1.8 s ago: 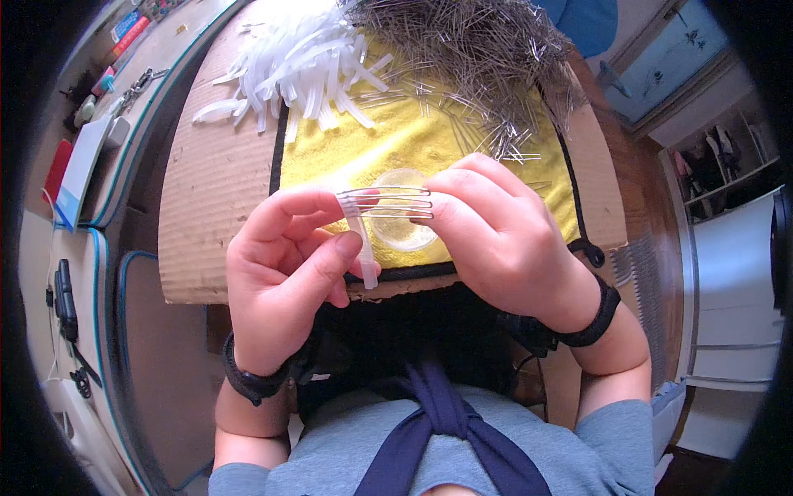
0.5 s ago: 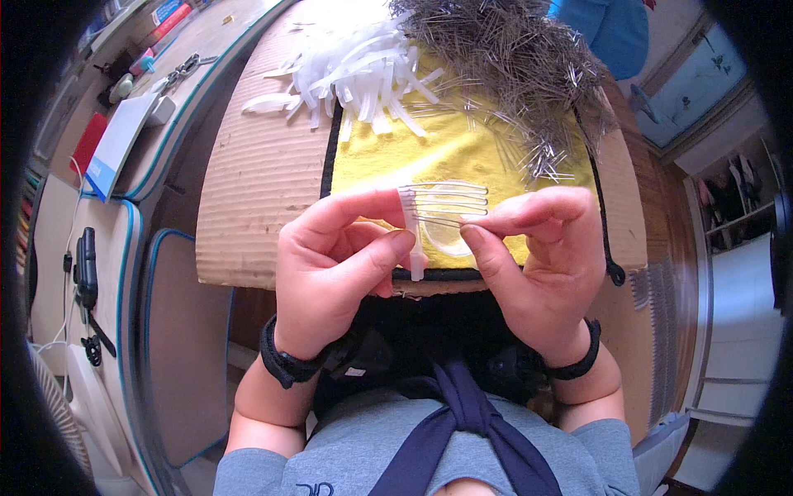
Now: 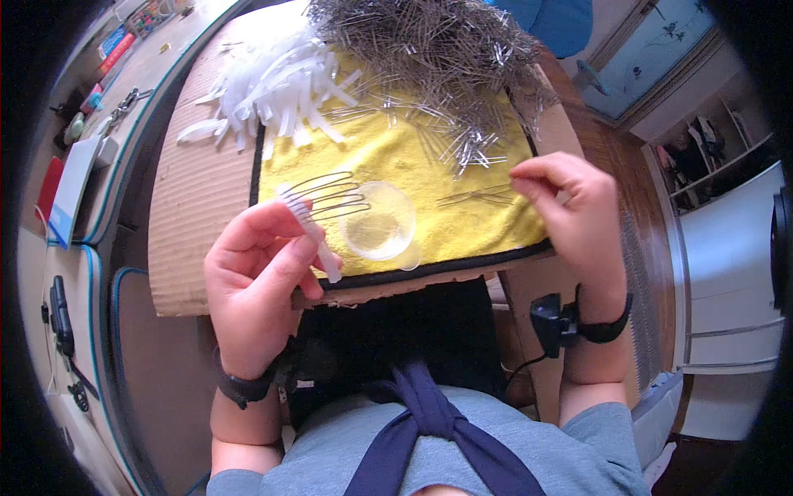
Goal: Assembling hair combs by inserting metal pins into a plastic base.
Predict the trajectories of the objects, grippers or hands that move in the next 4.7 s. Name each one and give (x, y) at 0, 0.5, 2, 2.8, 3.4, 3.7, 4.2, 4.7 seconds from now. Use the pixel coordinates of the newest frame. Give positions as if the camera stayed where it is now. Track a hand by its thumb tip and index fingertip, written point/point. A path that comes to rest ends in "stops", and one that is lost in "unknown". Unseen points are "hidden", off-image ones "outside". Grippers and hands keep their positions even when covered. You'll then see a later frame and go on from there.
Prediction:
white plastic comb base: (311, 229) (321, 233) (319, 221) (327, 235) (333, 232) (328, 233) (326, 235) (303, 239)
U-shaped metal pin: (344, 211) (358, 214) (353, 201) (365, 216) hidden hidden hidden hidden
U-shaped metal pin: hidden hidden (408, 214) (356, 232) (360, 229) (357, 231) stops
left hand: (302, 239)/(300, 202) (309, 241)/(307, 207) (312, 244)/(301, 193) (319, 253)/(310, 202) (322, 253)/(312, 208) (318, 254)/(315, 209) (320, 252)/(313, 211) (297, 252)/(290, 215)
right hand: (526, 180)/(524, 172) (527, 187)/(529, 181) (433, 221)/(450, 195) (389, 241)/(405, 220) (392, 229)/(433, 192) (395, 237)/(438, 191) (392, 239)/(435, 199) (385, 236)/(423, 187)

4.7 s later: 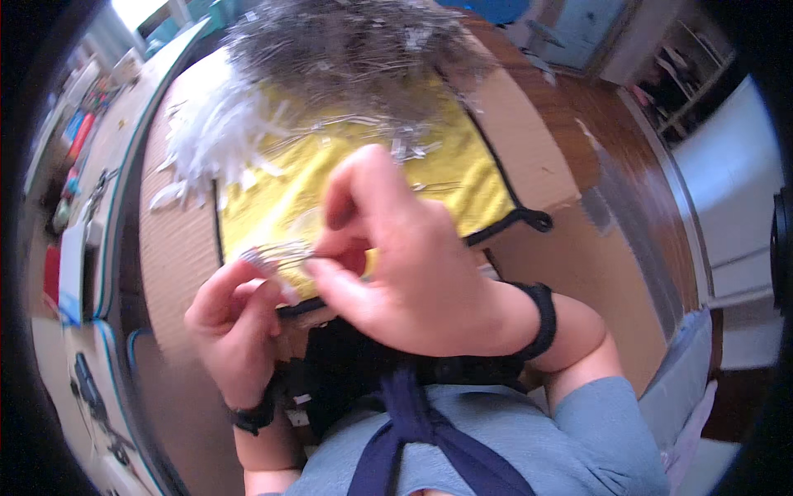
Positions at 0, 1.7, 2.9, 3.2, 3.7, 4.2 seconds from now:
white plastic comb base: (269, 273) (275, 269) (264, 259) (261, 254) (267, 249) (270, 253)
U-shaped metal pin: (292, 264) (308, 254) (294, 239) (289, 235) (295, 230) (301, 240)
U-shaped metal pin: hidden hidden (342, 233) (344, 232) (322, 247) (294, 254)
left hand: (266, 286)/(252, 254) (272, 284)/(263, 255) (272, 280)/(261, 243) (268, 280)/(249, 235) (268, 279)/(249, 227) (274, 283)/(260, 229)
right hand: (326, 256)/(342, 204) (477, 185)/(469, 166) (375, 231)/(363, 217) (369, 234)/(374, 207) (349, 252)/(355, 234) (323, 254)/(323, 236)

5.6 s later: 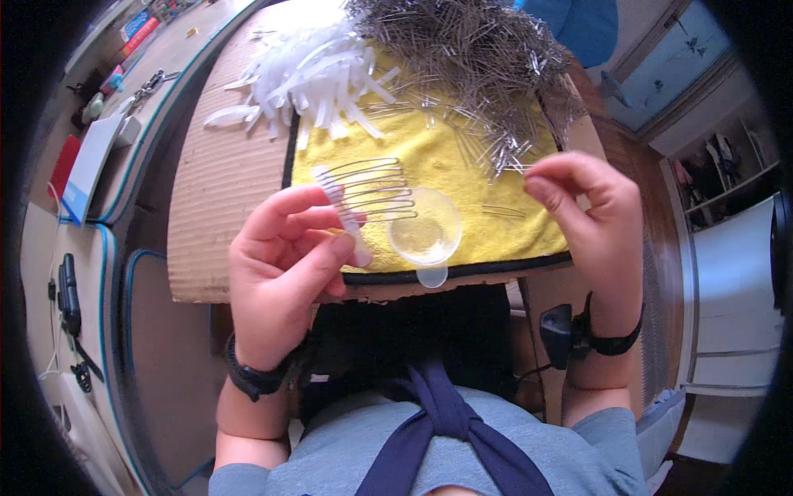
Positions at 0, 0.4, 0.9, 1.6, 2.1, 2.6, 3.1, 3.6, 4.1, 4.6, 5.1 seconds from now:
white plastic comb base: (343, 213) (361, 234) (364, 231) (368, 228) (338, 206) (346, 209) (358, 219) (361, 219) (372, 233) (332, 227) (352, 227)
U-shaped metal pin: (385, 217) (403, 246) (406, 243) (410, 239) (381, 199) (390, 203) (405, 222) (408, 226) hidden hidden hidden
U-shaped metal pin: (503, 211) (505, 204) (430, 243) (431, 221) (480, 207) (473, 218) (401, 239) (396, 241) (412, 240) (372, 239) (395, 240)
left hand: (341, 239)/(330, 187) (353, 256)/(341, 202) unknown
right hand: (525, 191)/(528, 178) (528, 211)/(525, 199) (488, 248)/(469, 235) (478, 229)/(469, 213) (508, 222)/(522, 199) (504, 232)/(533, 211) (438, 250)/(458, 227) (438, 250)/(453, 231) (440, 240)/(481, 202) (527, 182)/(536, 150) (565, 191)/(569, 176)

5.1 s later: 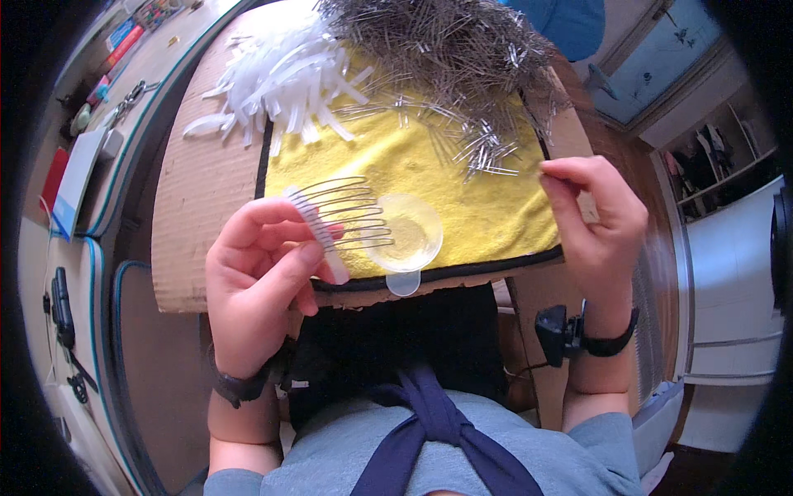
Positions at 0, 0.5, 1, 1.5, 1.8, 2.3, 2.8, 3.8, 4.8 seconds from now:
white plastic comb base: (320, 233) (329, 241) (340, 244) (340, 246) (338, 243) (308, 219) (367, 328) (295, 208) (321, 225)
U-shaped metal pin: hidden (421, 248) (409, 243) (395, 249) (393, 246) (414, 221) (398, 233) (422, 227) (371, 249)
left hand: (308, 245)/(301, 208) (320, 253)/(317, 217) (331, 256)/(325, 220) (333, 258)/(326, 218) (331, 255)/(327, 217) (296, 230)/(288, 188) (349, 323)/(364, 309) (286, 225)/(276, 182) (311, 244)/(303, 202)
right hand: (542, 186)/(545, 170) (458, 244)/(451, 224) (461, 245)/(446, 235) (447, 251)/(428, 239) (437, 260)/(425, 239) (450, 228)/(453, 218) (428, 224)/(437, 217) (457, 237)/(469, 222) (418, 252)/(424, 243)

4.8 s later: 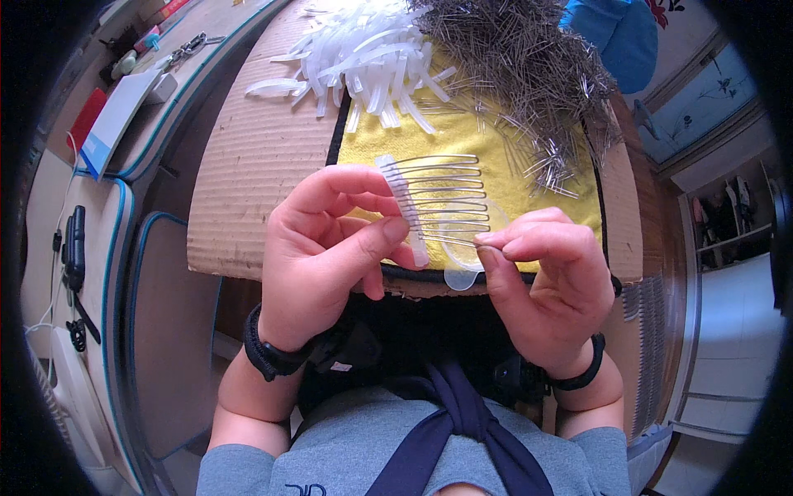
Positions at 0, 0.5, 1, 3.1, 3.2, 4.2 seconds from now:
white plastic comb base: (406, 208) (403, 215) (399, 221) (402, 304) (398, 296) (413, 197)
U-shaped metal pin: hidden hidden hidden (471, 215) (475, 214) (457, 240)
right hand: (494, 252)/(509, 244) (491, 255)/(504, 248) (473, 252)/(512, 222) (503, 215)/(501, 206) (506, 214)/(505, 205) (486, 250)/(516, 232)

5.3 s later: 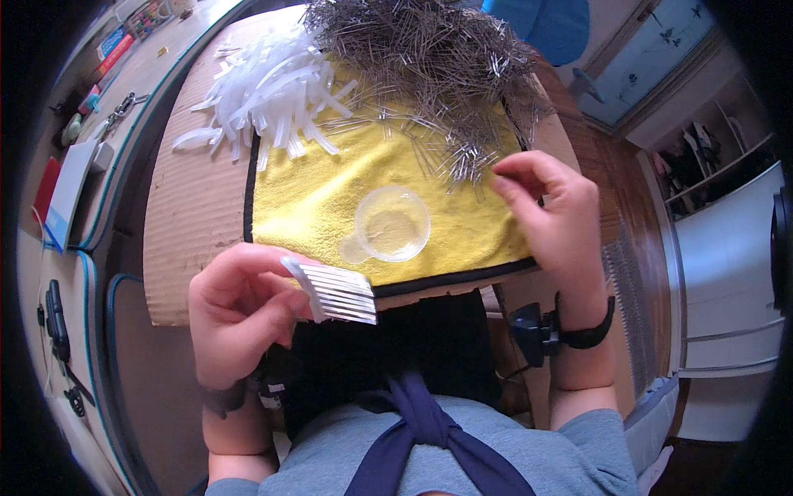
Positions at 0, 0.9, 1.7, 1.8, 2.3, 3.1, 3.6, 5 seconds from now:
white plastic comb base: (305, 288) (329, 324) (336, 333) (330, 326) (272, 201) (303, 221) (325, 234) (586, 264)
U-shaped metal pin: hidden hidden (379, 237) (392, 225) (425, 211) (365, 267) (390, 272) hidden
left hand: (294, 299)/(290, 267) (314, 330)/(317, 307) (324, 337)/(330, 317) (313, 328)/(315, 303) (257, 220)/(249, 181) unknown
right hand: (502, 182)/(506, 164) (430, 233)/(425, 225) (409, 229)/(400, 223) (424, 214)/(416, 207) (449, 216)/(465, 192) (403, 268)/(416, 253) (390, 297)/(454, 165) (583, 327)/(580, 195)

